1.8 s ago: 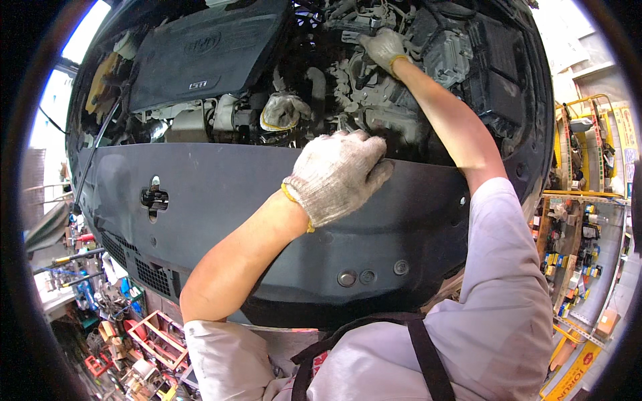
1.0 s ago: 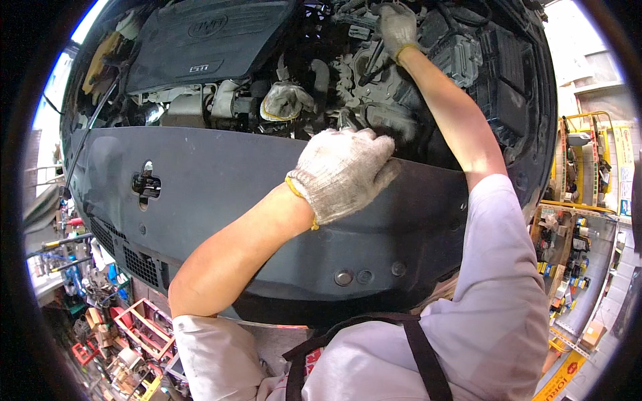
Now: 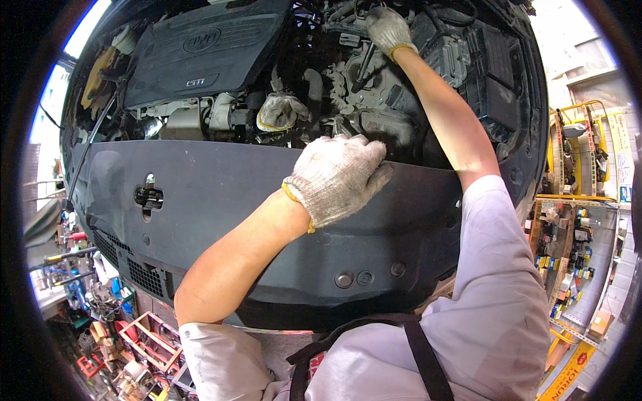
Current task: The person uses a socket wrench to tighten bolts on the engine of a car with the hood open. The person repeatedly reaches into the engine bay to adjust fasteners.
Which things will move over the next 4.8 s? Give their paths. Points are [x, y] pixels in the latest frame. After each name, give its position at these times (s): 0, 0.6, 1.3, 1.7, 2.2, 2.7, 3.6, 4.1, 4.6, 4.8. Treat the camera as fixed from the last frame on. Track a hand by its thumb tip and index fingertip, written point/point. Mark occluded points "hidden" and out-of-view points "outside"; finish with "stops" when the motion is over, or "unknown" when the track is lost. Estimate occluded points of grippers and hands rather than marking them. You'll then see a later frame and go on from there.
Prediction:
left hand: [386, 172]/[370, 161] [381, 176]/[370, 157] [380, 177]/[370, 159] [379, 178]/[369, 157] [382, 174]/[368, 159] [333, 137]/[329, 121] [235, 100]/[230, 110] [254, 93]/[238, 97] [283, 98]/[261, 108] [285, 100]/[265, 109]
right hand: [368, 16]/[373, 11] [362, 32]/[361, 16] [360, 27]/[364, 16] [363, 24]/[375, 16] [356, 32]/[355, 18] [351, 30]/[348, 27] [355, 17]/[347, 14] [364, 14]/[359, 8] [366, 22]/[364, 23] [361, 23]/[355, 23]

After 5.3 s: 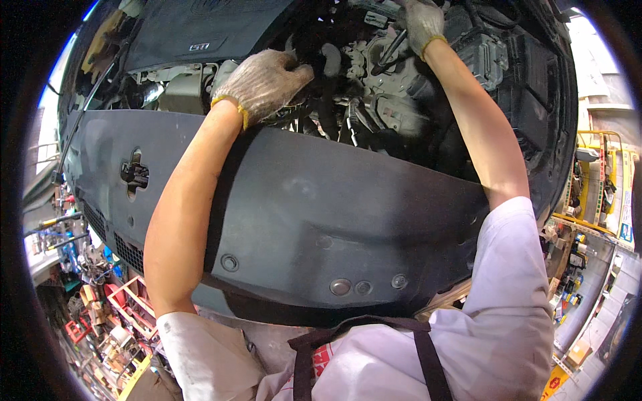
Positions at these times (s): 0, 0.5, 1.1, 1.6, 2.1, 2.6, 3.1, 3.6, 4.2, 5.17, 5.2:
left hand: [309, 71]/[288, 79] [316, 78]/[297, 81] [338, 94]/[316, 93] [336, 112]/[319, 103] [345, 109]/[322, 104] [339, 108]/[320, 106] [343, 111]/[321, 104] [343, 110]/[316, 105] [335, 106]/[313, 103] [228, 36]/[232, 37] [231, 35]/[234, 37]
right hand: outside [404, 2]/outside [417, 5]/[413, 3] [386, 5]/[383, 0] [402, 13]/[404, 8] [404, 16]/[393, 6] [406, 3]/outside [406, 1]/[401, 1] [415, 3]/outside [414, 4]/[433, 4] [414, 6]/[433, 5]

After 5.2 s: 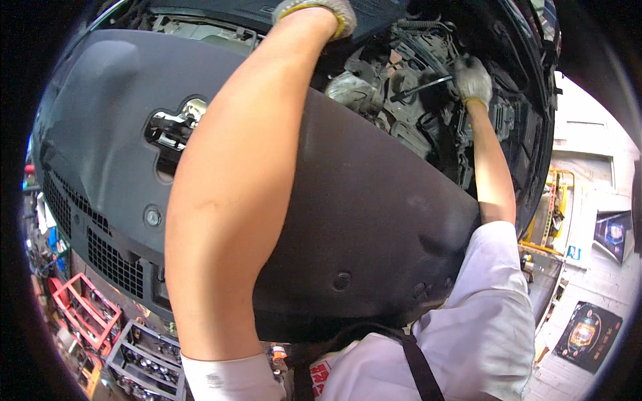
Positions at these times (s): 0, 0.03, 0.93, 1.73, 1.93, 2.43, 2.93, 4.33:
left hand: [327, 18]/[319, 20] [329, 19]/[320, 21] [335, 24]/[328, 25] [345, 21]/[318, 18] [343, 21]/[318, 19] [343, 21]/[319, 16] [340, 20]/[315, 15] [346, 24]/[325, 22]
right hand: [458, 57]/[468, 60] [458, 59]/[469, 62] [468, 66]/[474, 66] [460, 65]/[464, 58] [464, 64]/[471, 59] [463, 65]/[468, 62] [461, 64]/[468, 60] [466, 69]/[473, 57]

